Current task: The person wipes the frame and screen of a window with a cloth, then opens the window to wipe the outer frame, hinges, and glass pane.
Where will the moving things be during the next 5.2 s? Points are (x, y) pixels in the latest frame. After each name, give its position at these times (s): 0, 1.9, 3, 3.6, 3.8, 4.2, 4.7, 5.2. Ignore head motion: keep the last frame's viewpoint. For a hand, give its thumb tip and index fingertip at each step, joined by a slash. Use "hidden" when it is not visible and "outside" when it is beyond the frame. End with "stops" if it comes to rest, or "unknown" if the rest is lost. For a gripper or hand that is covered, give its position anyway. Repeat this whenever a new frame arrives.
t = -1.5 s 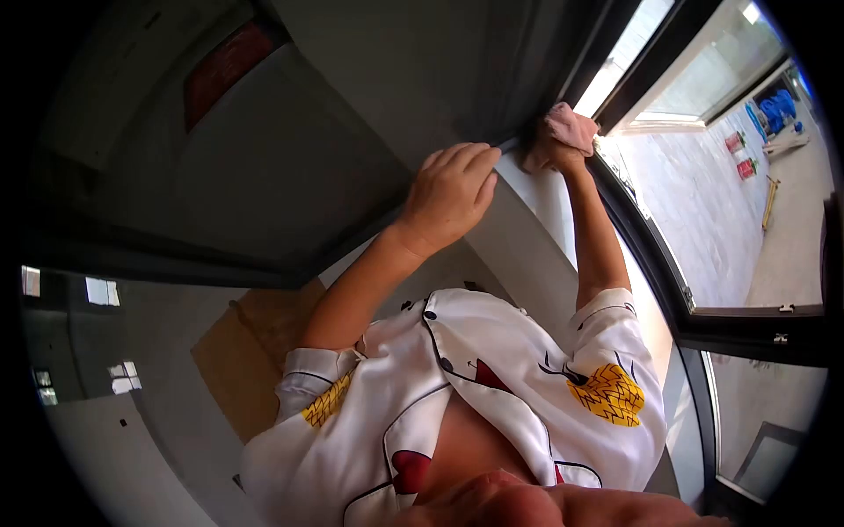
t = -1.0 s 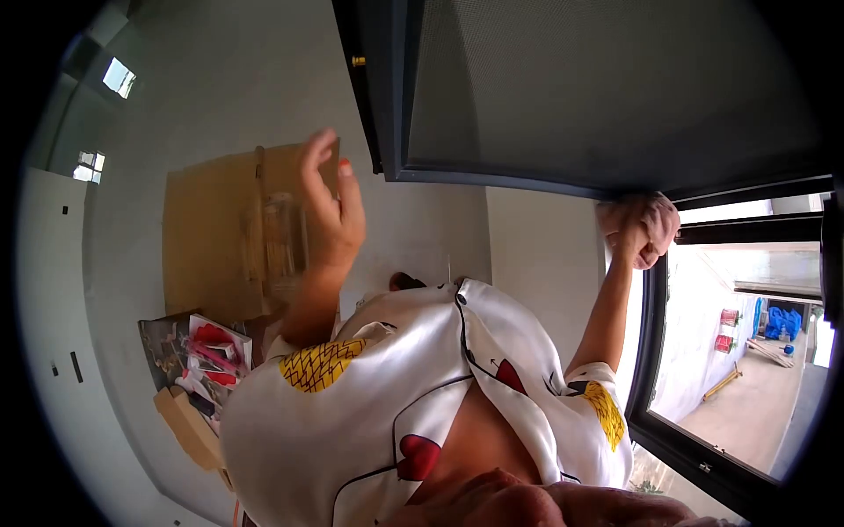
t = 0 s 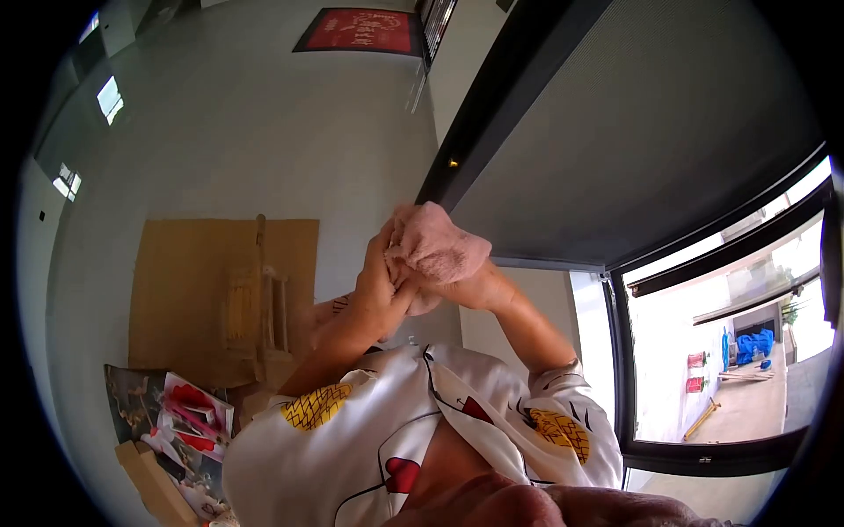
pink cloth: (433, 248) outside (455, 176) (420, 232) (405, 249) (407, 281) (603, 336) (653, 383)
right hand: (409, 276)/(409, 250) (515, 59)/(536, 12) (449, 252)/(443, 242) (483, 250)/(472, 240) (470, 269)/(459, 260) (465, 298)/(461, 284) (573, 363)/(601, 349) (679, 395)/(677, 387)

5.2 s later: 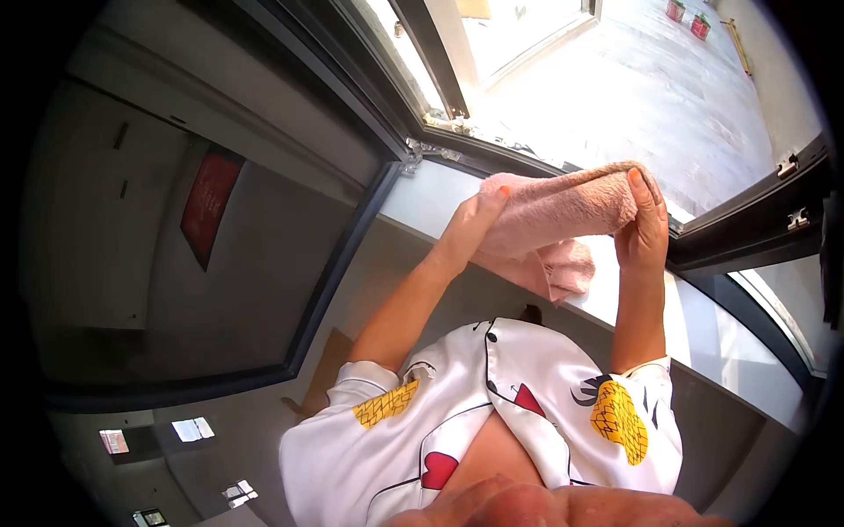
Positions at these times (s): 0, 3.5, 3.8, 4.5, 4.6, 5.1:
pink cloth: (557, 221) hidden hidden (427, 125) (431, 128) (474, 127)

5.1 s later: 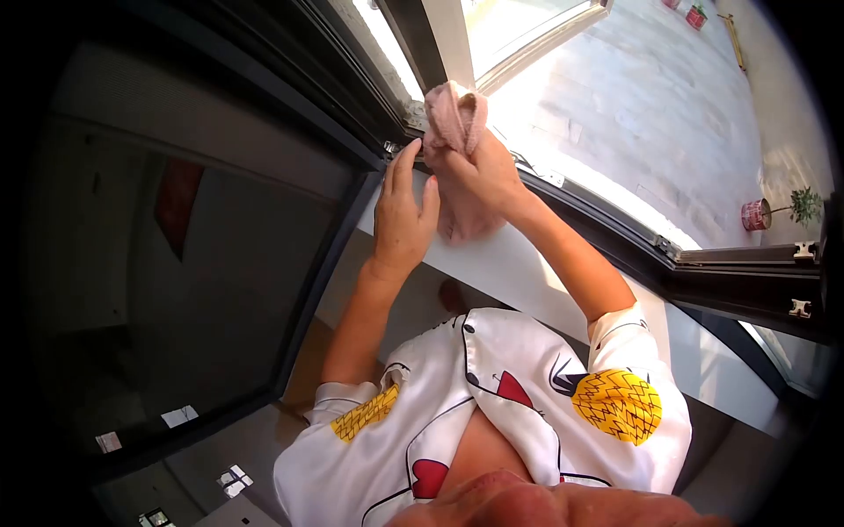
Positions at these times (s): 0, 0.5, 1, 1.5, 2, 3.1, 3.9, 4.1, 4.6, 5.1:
pink cloth: (456, 138) (463, 151) (460, 144) (500, 153) (504, 214) (600, 270) (563, 259) (608, 267) (606, 273) (618, 258)
left hand: (430, 181)/(416, 140) (454, 153)/(447, 127) (471, 168)/(469, 143) (517, 186)/(526, 157) (510, 143)/(506, 122) (643, 230)/(647, 221) (632, 220)/(629, 204) (674, 238)/(677, 224) (684, 233)/(683, 229) (646, 225)/(639, 222)
right hand: (447, 153)/(445, 132) (419, 154)/(422, 126) (441, 173)/(438, 146) (485, 167)/(486, 143) (486, 144)/(490, 126) (628, 232)/(639, 221) (609, 226)/(615, 217) (659, 239)/(663, 233) (652, 250)/(657, 242) (605, 291)/(626, 261)

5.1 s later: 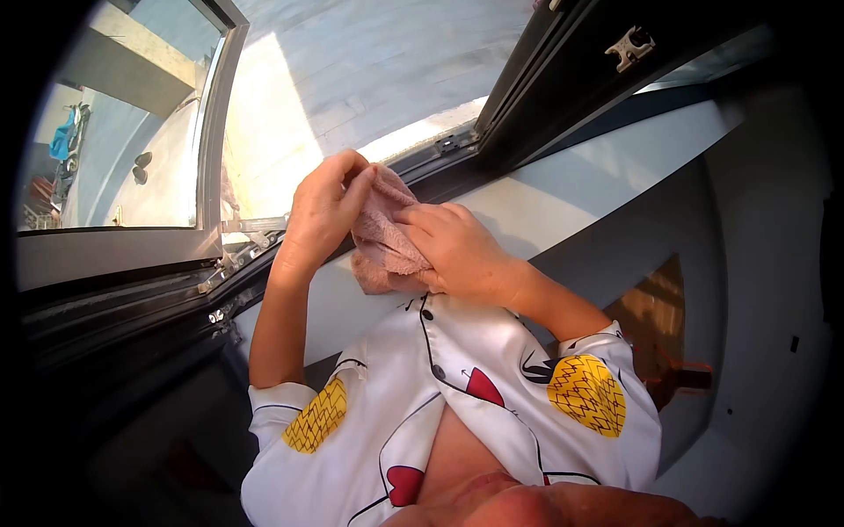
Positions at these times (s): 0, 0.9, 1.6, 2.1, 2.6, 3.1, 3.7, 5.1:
pink cloth: (386, 235) (434, 230) (436, 233) (422, 210) (429, 218) (448, 221) (439, 229) (318, 304)
left hand: (378, 174)/(373, 177) (464, 149)/(465, 144) (462, 142)/(462, 137) (398, 156)/(410, 145) (422, 168)/(421, 159) (463, 153)/(471, 138) (472, 161)/(466, 156) (311, 331)/(316, 312)
right hand: (410, 273)/(397, 228) (465, 195)/(465, 189) (467, 204)/(465, 198) (466, 208)/(461, 201) (452, 212)/(447, 198) (459, 228)/(455, 214) (454, 227)/(451, 218) (385, 255)/(376, 247)

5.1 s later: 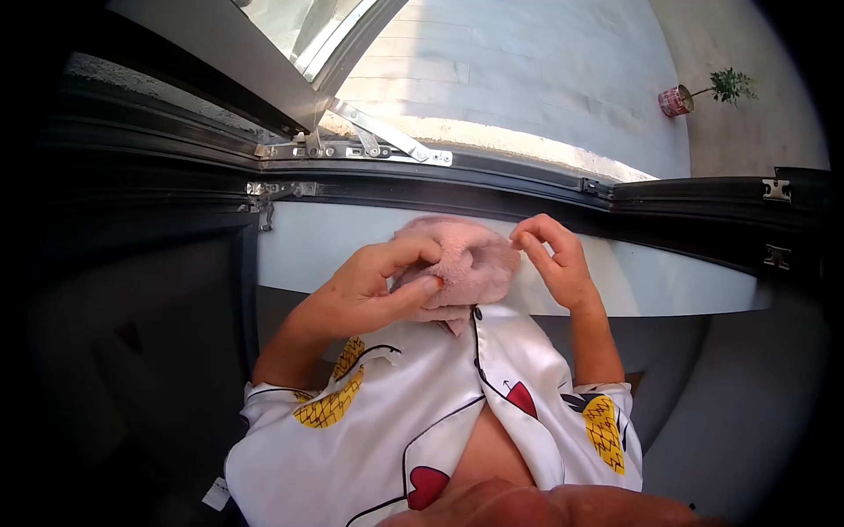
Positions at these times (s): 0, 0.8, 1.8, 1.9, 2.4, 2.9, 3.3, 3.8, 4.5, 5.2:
pink cloth: (456, 266) (323, 214) (296, 247) (294, 249) (345, 239) (336, 238) (341, 231) (360, 241) (398, 225) (343, 231)
left hand: (430, 289)/(446, 272) (291, 238)/(275, 207) (265, 267)/(253, 243) (266, 267)/(256, 243) (322, 272)/(315, 251) (287, 211)/(279, 216) (292, 214)/(282, 222) (303, 224)/(295, 227) (379, 231)/(370, 222) (304, 222)/(298, 223)
right hand: (510, 249)/(506, 236) (302, 125)/(302, 119) (350, 253)/(336, 237) (353, 260)/(337, 241) (340, 173)/(325, 154) (261, 168)/(252, 147) (267, 170)/(263, 155) (293, 170)/(289, 156) (407, 159)/(405, 145) (311, 193)/(294, 161)

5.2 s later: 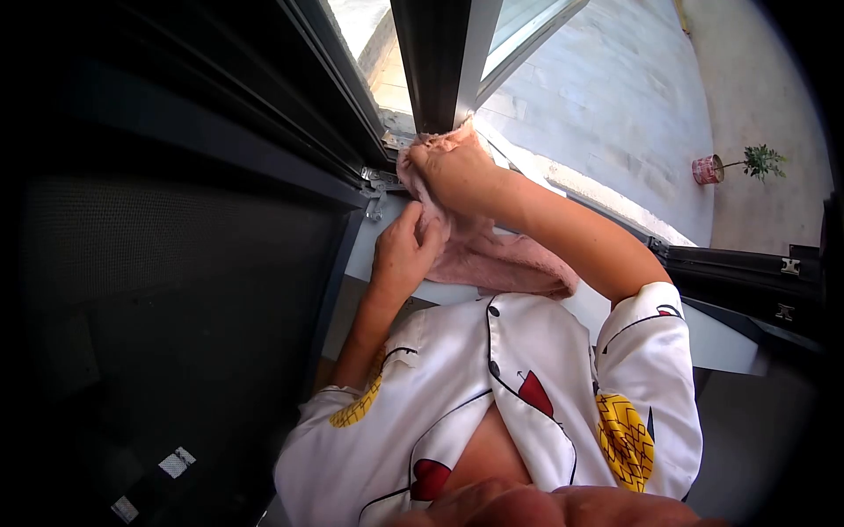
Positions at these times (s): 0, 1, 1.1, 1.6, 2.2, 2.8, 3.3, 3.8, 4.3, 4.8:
pink cloth: (468, 240) (607, 253) (639, 244) (640, 265) (606, 247) (600, 249) (563, 251) (676, 281) (652, 318) (550, 281)
left hand: (436, 222)/(426, 221) (594, 271)/(603, 263) (614, 285)/(626, 278) (628, 290)/(636, 286) (584, 256)/(595, 244) (590, 288)/(596, 277) (540, 232)/(536, 222) (642, 286)/(654, 286) (636, 304)/(649, 278) (525, 280)/(516, 279)
right hand: (438, 195)/(425, 160) (648, 238)/(650, 230) (671, 244)/(674, 221) (661, 268)/(670, 247) (613, 238)/(613, 225) (631, 254)/(630, 228) (571, 220)/(572, 214) (697, 272)/(716, 250) (728, 449)/(750, 434) (522, 175)/(523, 169)

